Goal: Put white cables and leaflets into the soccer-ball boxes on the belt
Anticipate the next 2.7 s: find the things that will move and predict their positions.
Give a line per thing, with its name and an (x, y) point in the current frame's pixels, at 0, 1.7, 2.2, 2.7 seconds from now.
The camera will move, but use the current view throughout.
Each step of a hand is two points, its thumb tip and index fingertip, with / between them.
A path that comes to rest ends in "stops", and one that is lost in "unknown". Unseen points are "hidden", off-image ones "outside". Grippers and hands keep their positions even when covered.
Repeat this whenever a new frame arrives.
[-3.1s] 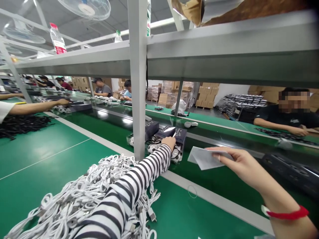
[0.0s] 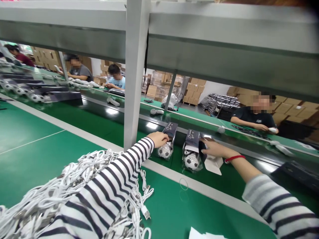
dark soccer-ball box: (210, 151) (248, 162) stops
dark soccer-ball box: (168, 138) (195, 147) (195, 147) (206, 151)
right hand: (202, 151)/(197, 139) outside/(189, 231) outside outside

